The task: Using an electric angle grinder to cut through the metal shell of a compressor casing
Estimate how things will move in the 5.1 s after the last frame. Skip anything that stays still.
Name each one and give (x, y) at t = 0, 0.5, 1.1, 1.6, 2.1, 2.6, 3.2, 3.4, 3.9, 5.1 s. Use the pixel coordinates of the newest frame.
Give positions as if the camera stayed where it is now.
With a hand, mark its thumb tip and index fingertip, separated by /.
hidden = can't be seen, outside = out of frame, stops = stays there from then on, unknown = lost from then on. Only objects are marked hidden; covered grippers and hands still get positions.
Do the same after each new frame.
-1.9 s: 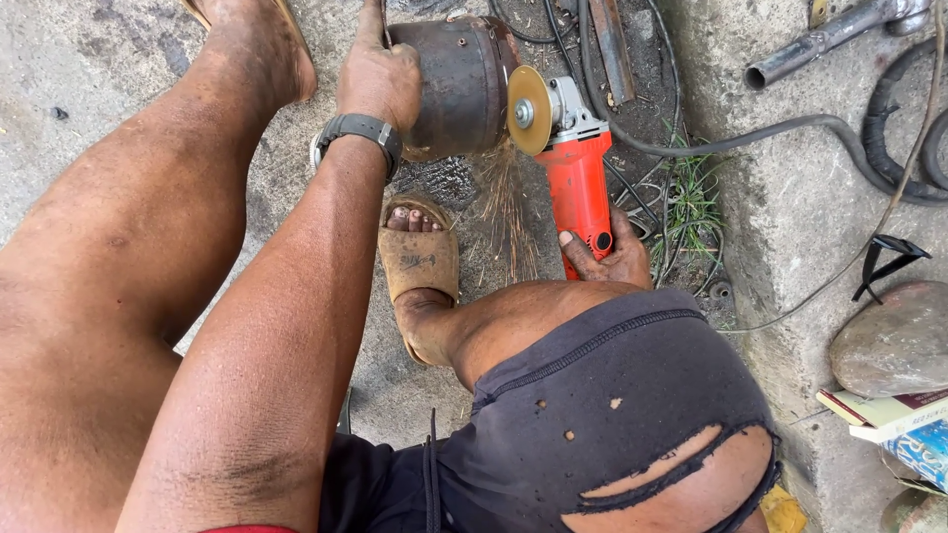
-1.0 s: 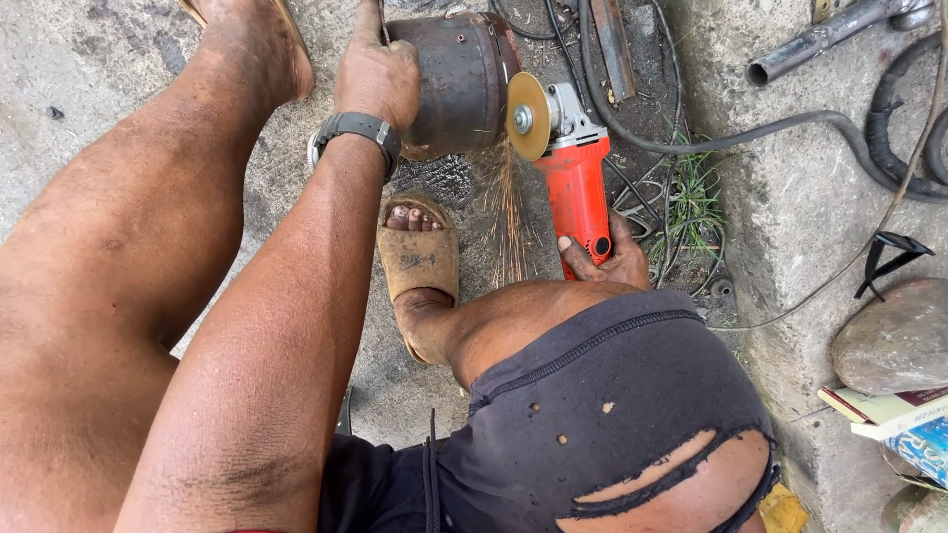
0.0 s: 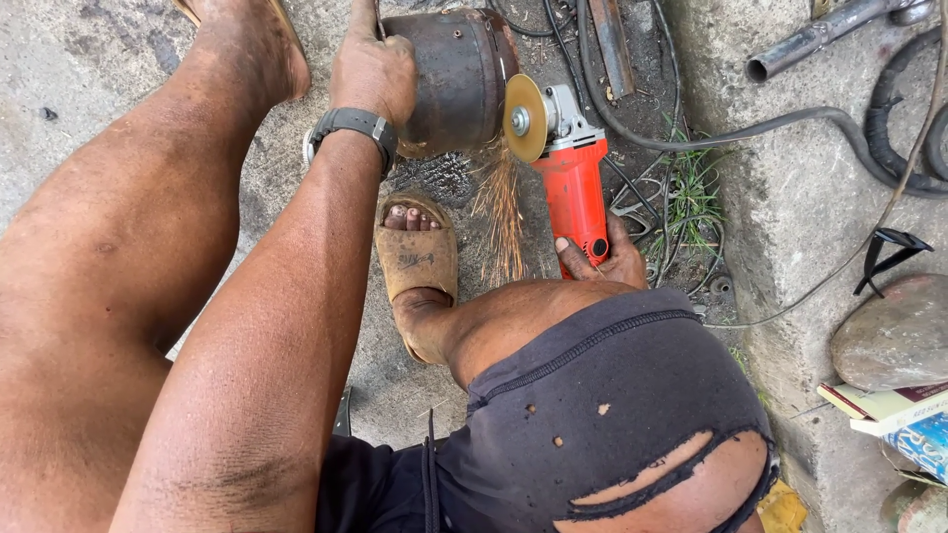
red angle grinder: (570, 181) (571, 179) (568, 181) (564, 199) (568, 181) (579, 153) stops
left hand: (384, 48)/outside (385, 48)/outside (384, 49)/outside (383, 60)/outside (384, 75)/outside (386, 74)/outside (383, 78)/outside (381, 78)/(355, 0) (378, 86)/(352, 5) (386, 85)/(359, 12)
right hand: (562, 250)/(587, 211) (562, 250)/(585, 209) (559, 252)/(582, 212) (562, 266)/(581, 230) (566, 253)/(587, 214) (576, 228)/(594, 193) stops

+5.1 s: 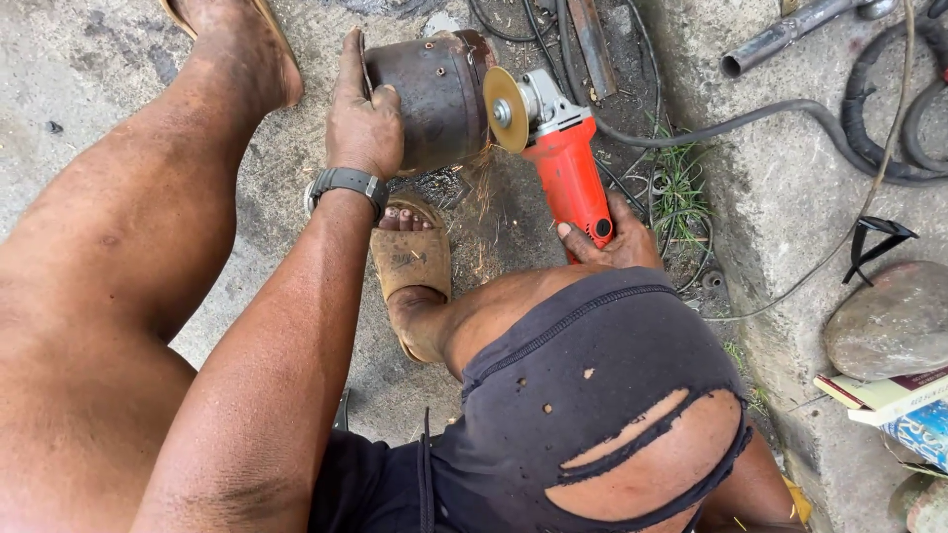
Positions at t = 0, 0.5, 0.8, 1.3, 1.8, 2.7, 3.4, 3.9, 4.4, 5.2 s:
right hand: (565, 235)/(585, 202) (565, 246)/(588, 203) (566, 227)/(589, 183) (563, 248)/(583, 207) (565, 232)/(585, 196) (564, 230)/(586, 193) (560, 237)/(579, 207) (560, 231)/(581, 197) (558, 234)/(580, 199) (561, 223)/(584, 185)

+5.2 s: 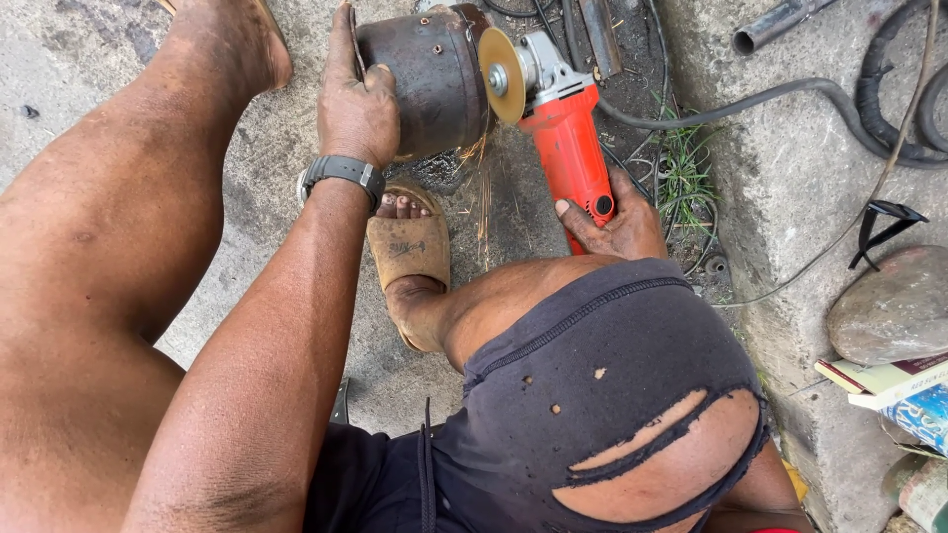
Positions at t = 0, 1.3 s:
red angle grinder: (564, 132) (701, 170)
dark metal compressor casing: (422, 81) (439, 73)
left hand: (371, 79)/(341, 4) (376, 38)/outside
right hand: (565, 212)/(588, 172) (690, 260)/(703, 223)

